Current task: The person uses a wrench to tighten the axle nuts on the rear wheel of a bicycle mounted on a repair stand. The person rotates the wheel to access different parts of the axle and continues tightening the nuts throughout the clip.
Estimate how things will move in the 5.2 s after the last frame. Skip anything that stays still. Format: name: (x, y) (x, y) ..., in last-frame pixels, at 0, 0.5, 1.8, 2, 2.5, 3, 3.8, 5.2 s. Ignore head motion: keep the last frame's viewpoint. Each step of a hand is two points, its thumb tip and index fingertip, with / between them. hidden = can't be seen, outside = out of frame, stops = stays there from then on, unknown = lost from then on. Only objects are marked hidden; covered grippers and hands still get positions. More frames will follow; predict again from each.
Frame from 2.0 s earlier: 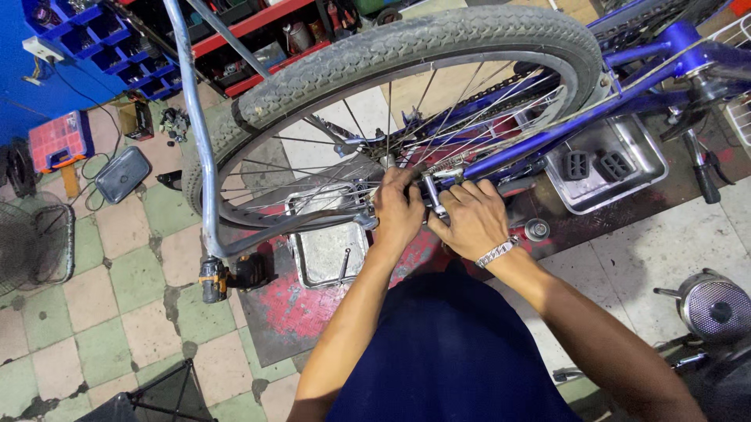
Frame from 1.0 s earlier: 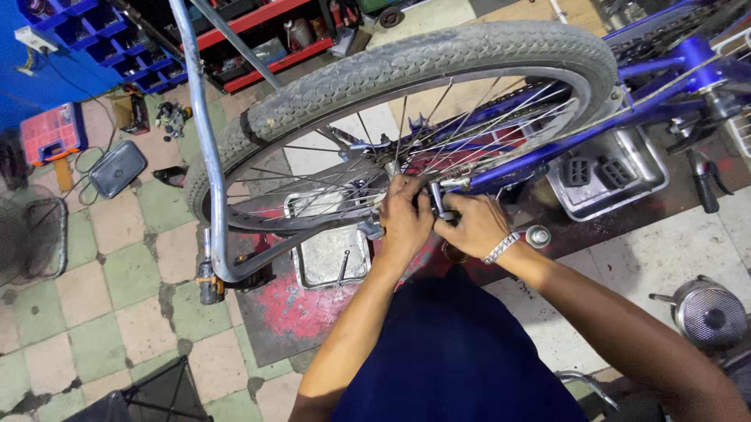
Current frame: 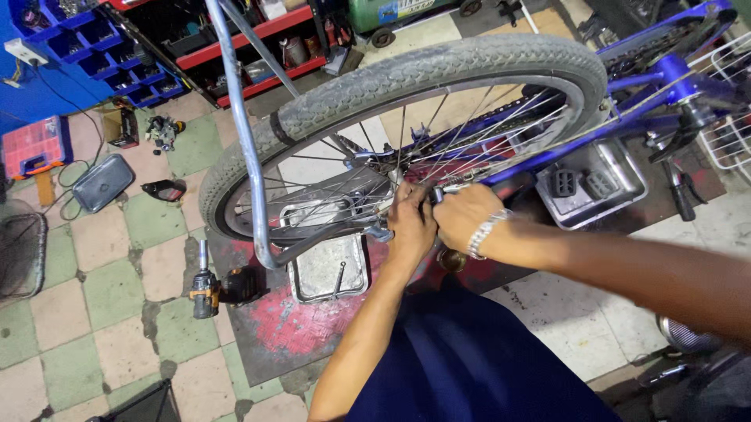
ratchet socket wrench: (439, 198) (484, 203) (467, 184) (467, 180) (517, 210) (506, 181) (502, 151) (486, 217)
left hand: (424, 203)/(432, 180) (430, 196)/(419, 188) (438, 198)/(432, 200) (436, 201)/(425, 191) (425, 201)/(423, 188) (431, 205)/(421, 197) (428, 211)/(421, 183) (430, 198)/(436, 186)
right hand: (448, 227)/(457, 221) (456, 216)/(470, 198) (459, 204)/(450, 196) (455, 199)/(447, 186) (493, 208)/(498, 196) (447, 207)/(487, 184) (441, 182)/(477, 162) (474, 220)/(486, 184)

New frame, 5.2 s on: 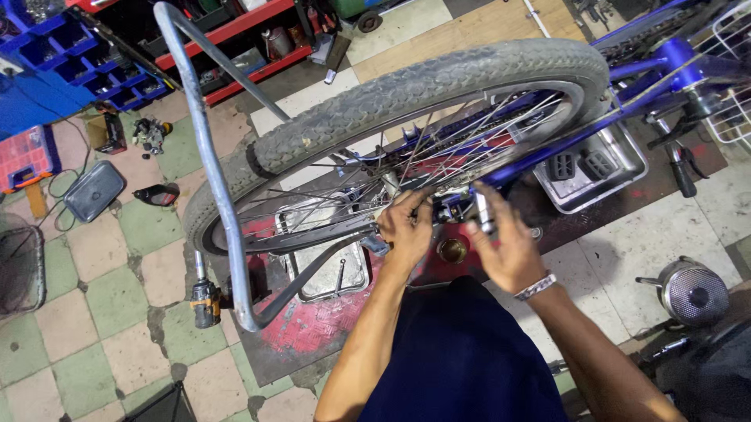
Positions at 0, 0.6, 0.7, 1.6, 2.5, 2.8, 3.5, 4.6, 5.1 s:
ratchet socket wrench: (486, 220) (477, 253) (477, 257) (468, 236) (450, 229) (446, 228) (450, 222) (450, 231) (444, 213)
right hand: (473, 223)/(484, 186) (473, 249)/(463, 246) (475, 253)/(460, 249) (454, 236)/(458, 240) (464, 224)/(443, 239) (434, 234)/(443, 227) (445, 228)/(447, 221) (441, 241)/(456, 217) (452, 239)/(453, 220)

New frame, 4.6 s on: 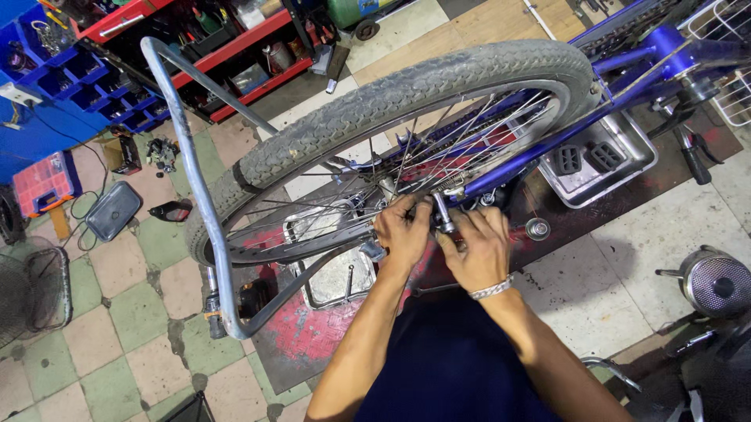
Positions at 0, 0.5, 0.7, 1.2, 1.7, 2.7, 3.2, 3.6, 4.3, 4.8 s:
ratchet socket wrench: (447, 224) (441, 206) (448, 217) (443, 222) (441, 209) (443, 217) (437, 217) (436, 206) (443, 266) (443, 266)
right hand: (440, 235)/(452, 210) (451, 232)/(451, 213) (441, 226)/(454, 209) (448, 210)/(441, 214) (438, 222)/(449, 215) (433, 210)/(438, 214) (438, 228)/(448, 222) (439, 220)/(445, 215) (450, 212)/(451, 200) (525, 276)/(525, 272)

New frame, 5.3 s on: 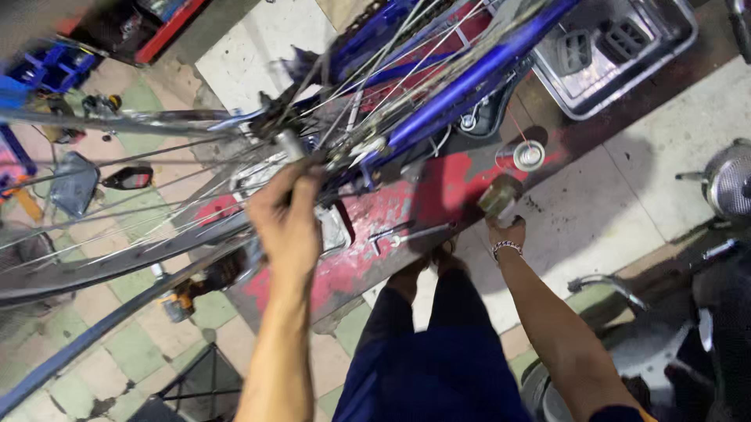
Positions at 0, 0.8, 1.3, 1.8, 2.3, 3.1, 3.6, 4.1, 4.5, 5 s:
ratchet socket wrench: (388, 233) (388, 233) hidden hidden hidden hidden (386, 241) (374, 210) (348, 189) (341, 187)
small open tin can: (500, 196) (472, 176) (467, 173) (461, 170) stops
left hand: (312, 172)/(316, 156) (318, 160)/(321, 141) (327, 148)/(330, 136) (318, 150)/(324, 125) (324, 148)/(329, 126) (325, 150)/(337, 127) (318, 152)/(332, 130) (317, 146)/(329, 127) stops
right hand: (493, 214)/(511, 216) (450, 187)/(485, 167) (311, 140)/(327, 109) (302, 123)/(309, 100) (302, 123)/(322, 103) (373, 222)/(366, 203) (382, 251)/(377, 221) (369, 226)/(379, 198) (348, 198)/(358, 182) (355, 196)/(346, 181)

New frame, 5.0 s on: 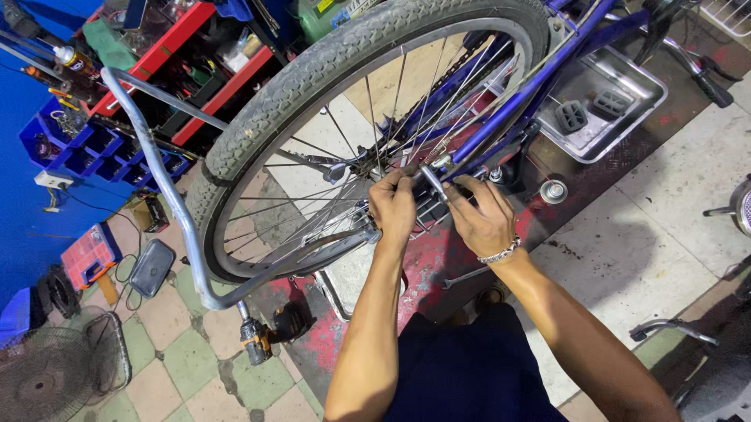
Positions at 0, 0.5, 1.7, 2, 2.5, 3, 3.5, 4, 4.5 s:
left hand: (407, 178)/(413, 168) (414, 176)/(413, 167) (423, 170)/(418, 171) (405, 177)/(410, 171) (407, 175)/(411, 173) (406, 176)/(412, 167) (410, 171)/(412, 168) (414, 189)/(398, 180) (433, 181)/(428, 192)
right hand: (449, 198)/(447, 183) (438, 197)/(439, 202) (443, 185)/(444, 191) (435, 187)/(443, 185) (444, 203)/(438, 188) (435, 195)/(438, 200) (432, 192)/(431, 190) (428, 202)/(427, 188) (437, 210)/(446, 186)

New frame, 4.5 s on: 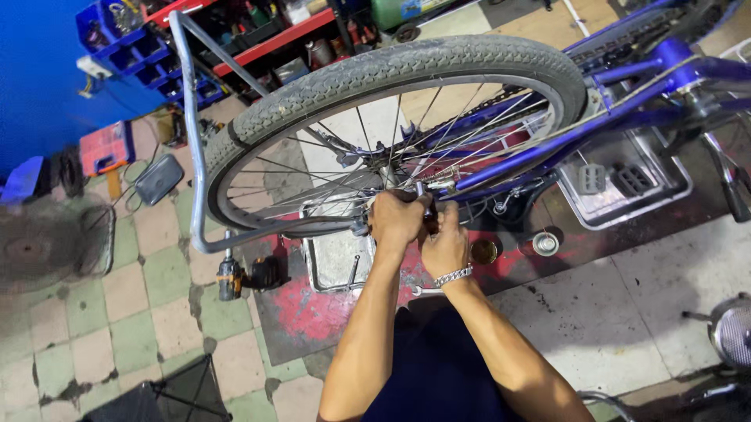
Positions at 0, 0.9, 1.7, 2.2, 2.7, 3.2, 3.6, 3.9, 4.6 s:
ratchet socket wrench: (427, 211) (437, 220) (464, 154) (459, 157) (467, 206) (490, 213) (496, 220) (502, 203) (474, 158)
left hand: (428, 196)/(420, 204) (428, 200)/(413, 203) (412, 203)/(405, 204) (410, 197)/(405, 198) (415, 210)/(405, 196) (425, 180)/(415, 185) (428, 177)/(431, 188) (421, 193)/(408, 189) (412, 205)/(397, 188)
right hand: (423, 223)/(439, 205) (421, 234)/(441, 206) (412, 185)/(449, 163) (415, 181)/(445, 167) (452, 201)/(468, 175) (476, 209)/(482, 190) (482, 218)/(482, 198) (485, 207)/(484, 187) (414, 180)/(457, 161)

